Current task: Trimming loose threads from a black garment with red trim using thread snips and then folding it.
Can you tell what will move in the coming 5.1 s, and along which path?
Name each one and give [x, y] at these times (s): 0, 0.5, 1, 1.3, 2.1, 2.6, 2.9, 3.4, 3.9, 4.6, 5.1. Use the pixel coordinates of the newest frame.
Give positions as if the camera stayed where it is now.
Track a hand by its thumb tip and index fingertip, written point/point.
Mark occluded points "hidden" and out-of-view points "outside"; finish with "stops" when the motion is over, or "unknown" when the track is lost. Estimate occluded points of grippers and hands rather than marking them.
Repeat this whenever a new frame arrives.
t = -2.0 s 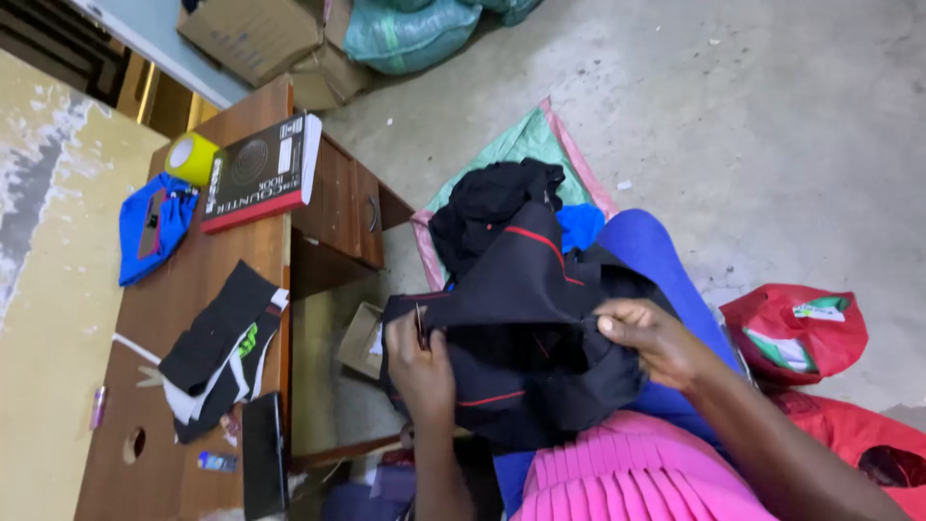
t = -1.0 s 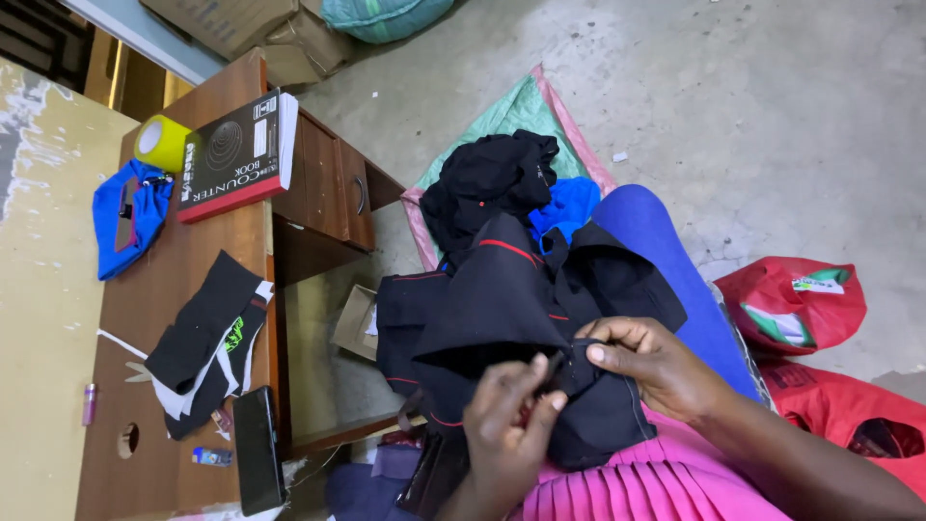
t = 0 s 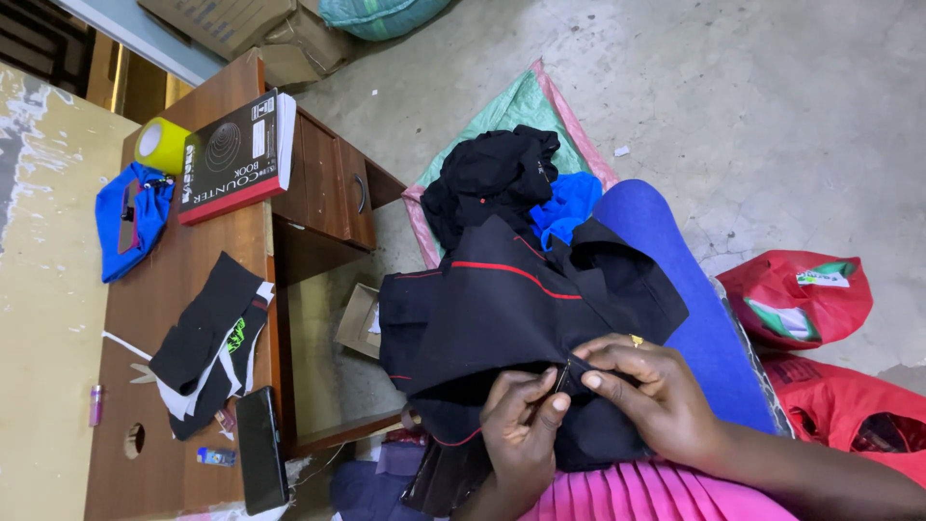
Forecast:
small thread snips: [553, 389] [551, 396] [558, 391] [552, 397] [552, 397] [555, 394] [557, 392] [559, 387] [532, 364] [552, 393] [550, 396]
left hand: [565, 399]/[558, 378] [568, 406]/[558, 377] [567, 399]/[558, 381] [568, 404]/[559, 377] [568, 407]/[557, 377] [570, 408]/[557, 376] [569, 406]/[559, 376] [572, 397]/[557, 380] [546, 374]/[536, 353] [571, 403]/[558, 370] [567, 404]/[555, 373]
right hand: [594, 383]/[584, 379] [594, 381]/[584, 385] [598, 382]/[587, 386] [600, 378]/[589, 385] [599, 376]/[584, 381] [597, 380]/[586, 384] [596, 382]/[585, 384] [587, 391]/[575, 391] [591, 398]/[588, 410] [598, 391]/[590, 389] [594, 395]/[581, 386]

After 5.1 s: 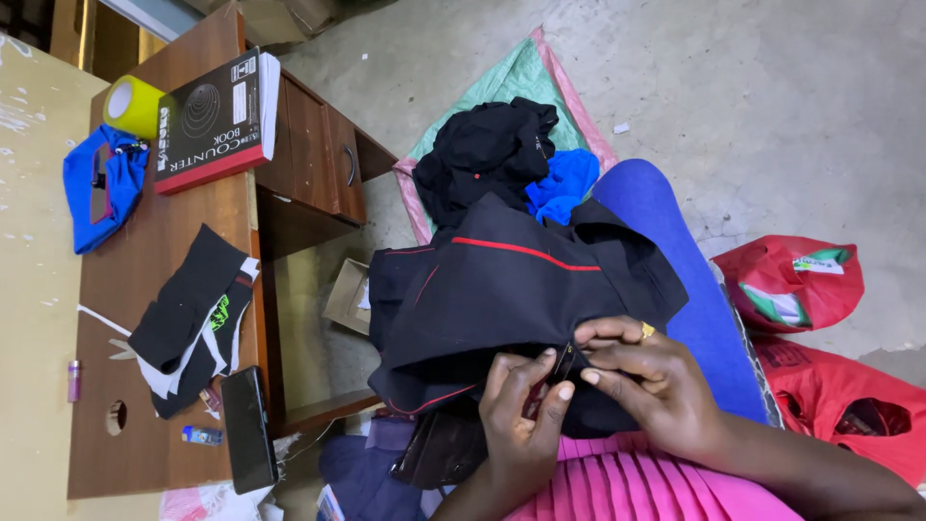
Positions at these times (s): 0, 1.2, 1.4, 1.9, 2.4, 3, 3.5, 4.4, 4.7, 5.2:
black garment with red trim: [521, 307] [506, 318] [503, 320] [505, 322] [515, 320] [514, 313] [529, 298] stops
small thread snips: [550, 381] [541, 380] [556, 381] [553, 370] [544, 368] [539, 362] [543, 328] [547, 337] [544, 355] [564, 380]
left hand: [568, 389]/[555, 357] [569, 376]/[548, 357] [562, 374]/[553, 355] [552, 379]/[550, 362] [550, 383]/[552, 379] [549, 374]/[548, 374] [561, 344]/[560, 351] [562, 350]/[565, 354] [565, 365]/[561, 341] [588, 393]/[571, 355]
right hand: [595, 380]/[581, 371] [603, 347]/[595, 358] [598, 343]/[593, 359] [581, 377]/[579, 354] [581, 357]/[584, 377] [584, 371]/[570, 361] [579, 350]/[586, 363] [598, 355]/[578, 329] [598, 371]/[569, 328] [597, 361]/[570, 323]

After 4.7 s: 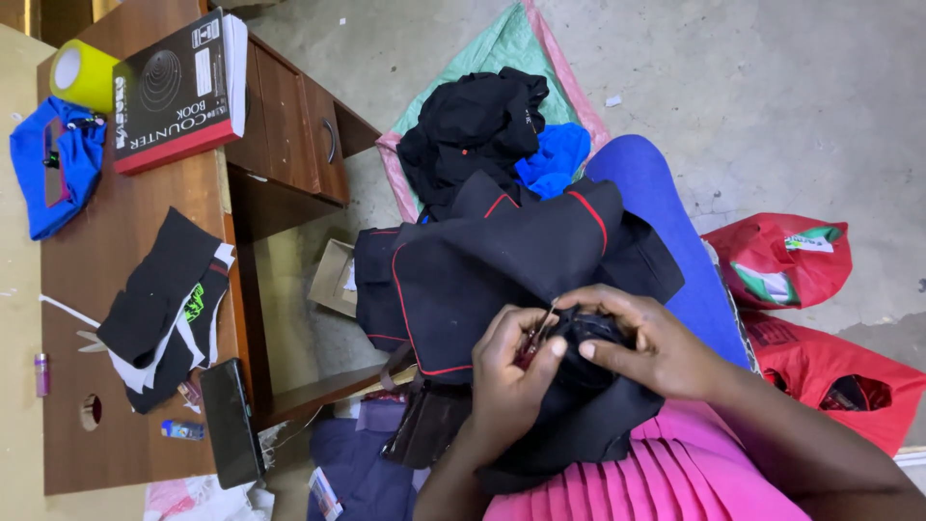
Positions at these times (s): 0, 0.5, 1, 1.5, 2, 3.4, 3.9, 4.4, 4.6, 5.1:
black garment with red trim: [524, 278] [522, 279] [520, 279] [516, 280] [514, 280] [517, 279] [515, 280] [521, 279] [517, 286] [504, 306]
small thread snips: [535, 336] [556, 362] [555, 357] [555, 354] [557, 350] [561, 353] [500, 358] [531, 337] [524, 356] [554, 400]
left hand: [557, 347]/[553, 322] [581, 375]/[564, 336] [576, 369]/[565, 336] [572, 365]/[562, 334] [571, 363]/[563, 340] [569, 373]/[564, 345] [535, 369]/[522, 332] [524, 335]/[536, 306] [518, 345]/[531, 315] [547, 382]/[532, 344]
right hand: [591, 352]/[562, 307] [590, 341]/[562, 302] [591, 341]/[571, 305] [592, 342]/[586, 322] [587, 346]/[586, 323] [589, 349]/[592, 325] [581, 359]/[589, 340] [587, 357]/[587, 344] [598, 337]/[609, 324] [584, 347]/[583, 347]

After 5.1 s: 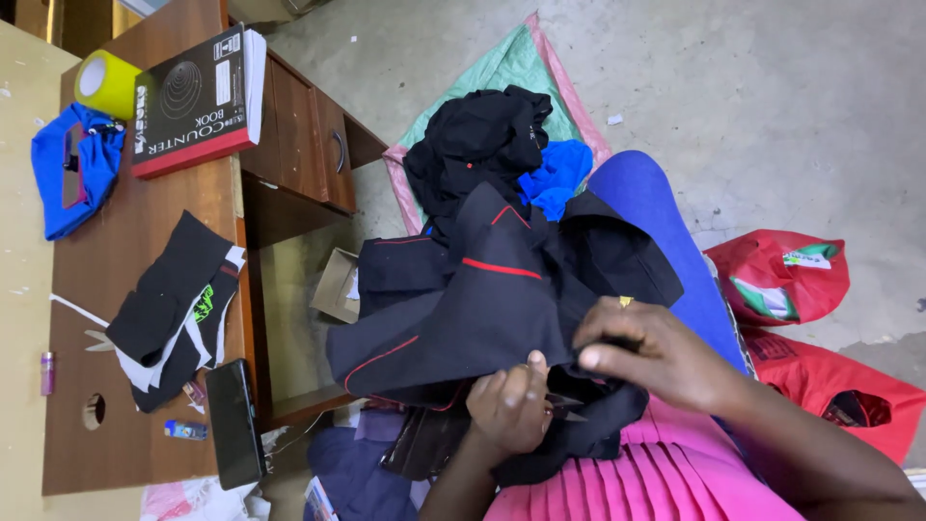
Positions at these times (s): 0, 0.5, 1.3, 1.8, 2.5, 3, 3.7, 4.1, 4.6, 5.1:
black garment with red trim: [509, 318] [508, 323] [513, 313] [510, 314] [512, 314] [511, 319] [509, 315] [514, 307] [511, 296] [511, 297]
small thread snips: [557, 411] [558, 404] [560, 373] [567, 374] [566, 373] [568, 375] [548, 390] [527, 371] [523, 356] [527, 354]
left hand: [550, 394]/[536, 356] [536, 358]/[538, 352] [583, 388]/[563, 359] [586, 390]/[566, 362] [576, 391]/[569, 370] [576, 388]/[566, 376] [542, 368]/[551, 341] [537, 348]/[536, 338] [544, 344]/[542, 336] [548, 345]/[547, 331]
right hand: [587, 358]/[586, 359] [588, 352]/[584, 340] [589, 355]/[591, 339] [587, 354]/[592, 344] [582, 361]/[589, 351] [585, 372]/[583, 359] [587, 369]/[582, 358] [584, 353]/[570, 345] [584, 343]/[575, 346] [588, 361]/[596, 380]

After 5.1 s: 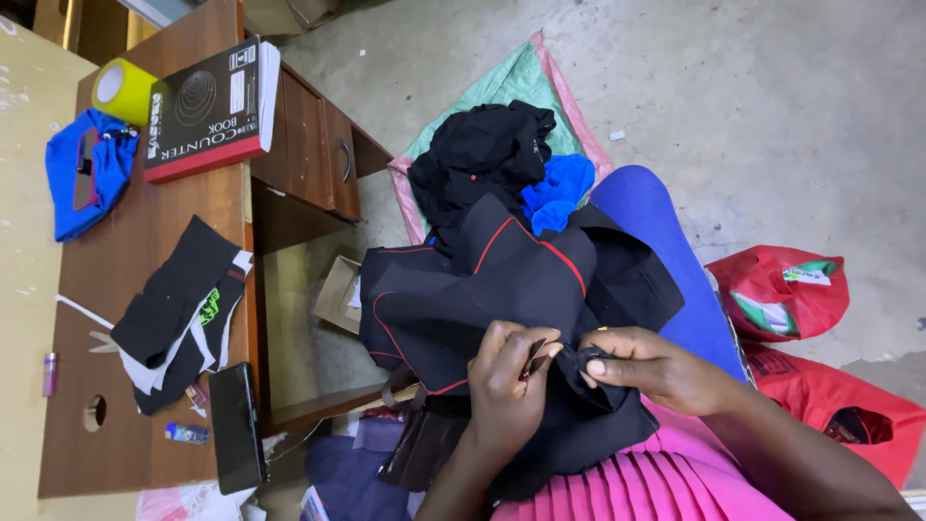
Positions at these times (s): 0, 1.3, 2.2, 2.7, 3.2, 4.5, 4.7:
small thread snips: [532, 357] [562, 382] [535, 374] [532, 353] [520, 375] [558, 387] [557, 384]
left hand: [554, 350]/[553, 335] [587, 393]/[572, 365] [568, 366]/[547, 364] [559, 363]/[547, 372] [537, 384]/[525, 345] [574, 405]/[556, 379] [570, 401]/[558, 381]
right hand: [592, 366]/[600, 385] [599, 371]/[581, 358] [581, 376]/[572, 379] [599, 361]/[576, 363] [593, 355]/[573, 357] [598, 359]/[572, 357] [594, 359]/[584, 372]

